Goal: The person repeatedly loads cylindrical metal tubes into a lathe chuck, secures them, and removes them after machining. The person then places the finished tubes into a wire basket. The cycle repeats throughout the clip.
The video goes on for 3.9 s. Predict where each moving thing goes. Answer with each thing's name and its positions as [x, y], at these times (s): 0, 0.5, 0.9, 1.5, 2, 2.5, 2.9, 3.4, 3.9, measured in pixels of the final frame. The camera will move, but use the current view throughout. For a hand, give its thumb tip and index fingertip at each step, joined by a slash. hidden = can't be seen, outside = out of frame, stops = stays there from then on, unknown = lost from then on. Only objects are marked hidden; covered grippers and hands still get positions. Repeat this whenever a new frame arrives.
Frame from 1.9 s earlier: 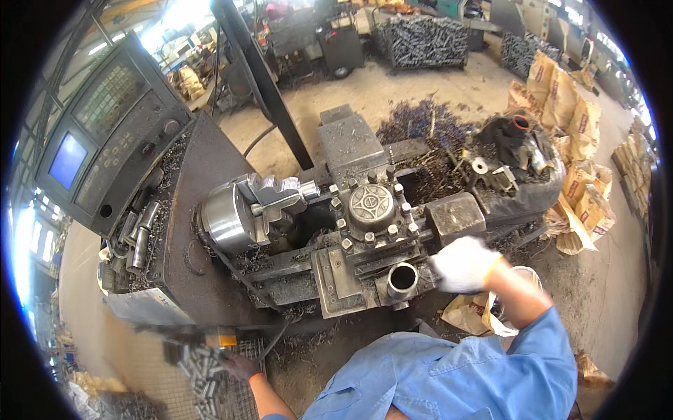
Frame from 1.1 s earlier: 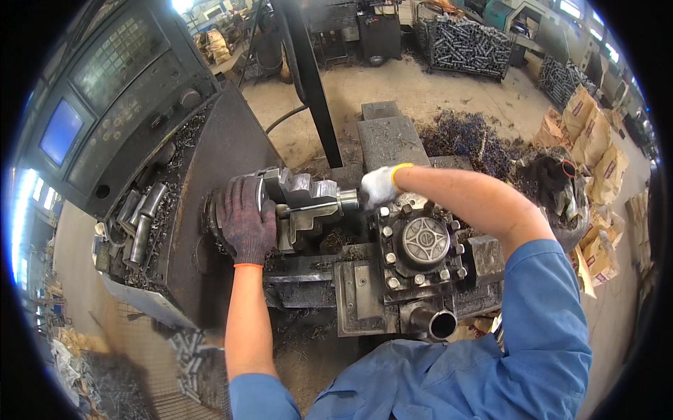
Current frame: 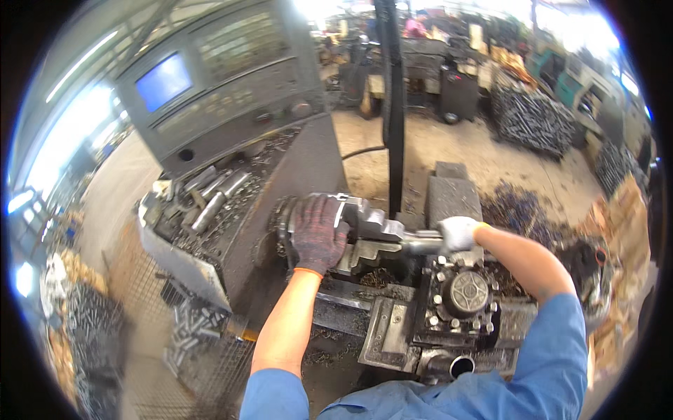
steel tube: [421, 243] [416, 251] [380, 352] [510, 410] hidden hidden hidden hidden hidden
steel tube: [450, 366] [450, 366] [450, 366] [450, 366] [367, 392] [359, 328] [426, 228] [398, 236] [407, 243]
metal half sleeve: hidden [392, 237] [370, 329] [354, 357] [351, 376] [346, 301] [412, 214] hidden hidden
left hand: [343, 228]/[332, 199] [382, 276]/[361, 227] [372, 335]/[375, 324] [346, 335]/[373, 337] [357, 347]/[376, 355] [335, 295]/[354, 286] [325, 322]/[337, 306] [281, 347]/[291, 345] [237, 337]/[244, 340]
right hand: [443, 257]/[445, 240] [432, 289]/[447, 233] [369, 373]/[385, 374] [502, 411]/[506, 412] [387, 373]/[389, 350] [353, 334]/[369, 318] [450, 239]/[443, 212] [415, 259]/[420, 241] [414, 246]/[410, 207]

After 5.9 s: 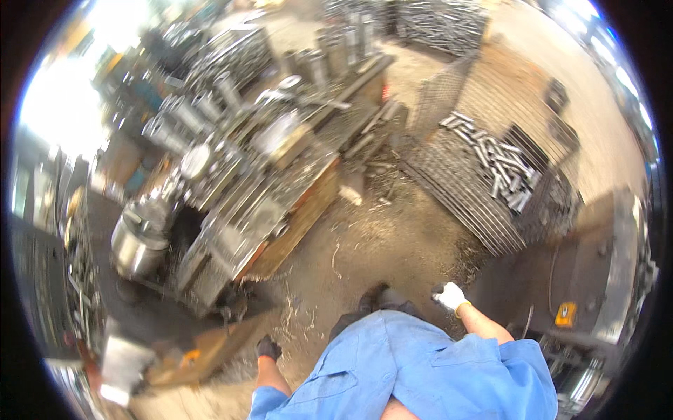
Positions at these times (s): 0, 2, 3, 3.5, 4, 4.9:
steel tube: hidden hidden [116, 178] [135, 236] [125, 201] [219, 239]
steel tube: hidden hidden [137, 178] [178, 200] [182, 194] [191, 141]
left hand: [269, 336]/[268, 337] [231, 292]/[233, 290] [134, 182]/[112, 175] [152, 228]/[138, 226] [136, 193]/[120, 197] [231, 231]/[219, 227]
right hand: [432, 297]/[433, 292] [164, 178]/[159, 181] [130, 166]/[108, 161] [191, 201]/[192, 198] [193, 195]/[191, 187] [209, 145]/[200, 131]

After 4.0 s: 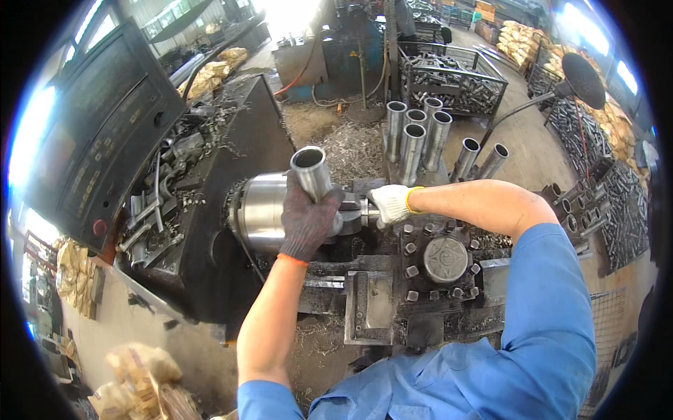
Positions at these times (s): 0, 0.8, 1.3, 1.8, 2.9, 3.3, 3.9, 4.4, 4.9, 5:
steel tube: [312, 175] [368, 301] [380, 287] [380, 287] [306, 313] [349, 307] [394, 198] [369, 211] stops
steel tube: [368, 210] [429, 179] [380, 338] [375, 335] [440, 332] stops
metal half sleeve: hidden [415, 174] [349, 330] [352, 349] [293, 311] [339, 300] [382, 203] hidden hidden hidden
left hand: [338, 187]/[309, 162] [386, 307]/[377, 288] [360, 363]/[336, 309] [336, 330]/[348, 323] [270, 291]/[301, 285] [306, 299]/[334, 283] [298, 310]/[294, 301] [216, 345]/[229, 349] [226, 340]/[232, 343] [225, 342]/[226, 341]
right hand: [379, 224]/[381, 211] [442, 206]/[440, 173] [402, 358]/[415, 299] [376, 367]/[386, 350] [361, 329]/[372, 321] [335, 336]/[349, 324] [421, 197]/[412, 180] [387, 227]/[388, 207] [378, 206]/[371, 176] [403, 199]/[398, 169]

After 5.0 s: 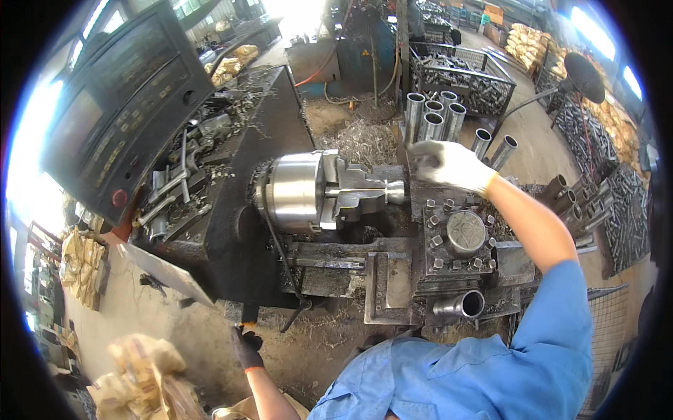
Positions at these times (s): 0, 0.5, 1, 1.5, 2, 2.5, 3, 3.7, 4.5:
steel tube: [460, 306] [460, 306] [460, 306] [371, 388] outside hidden hidden hidden hidden
left hand: [238, 327]/[239, 326] [164, 172]/[135, 155] [339, 325]/[332, 308] outside outside outside outside unknown
right hand: [425, 179]/[418, 153] [528, 276]/[528, 267] [494, 309]/[495, 287] [372, 386]/[366, 370] outside unknown

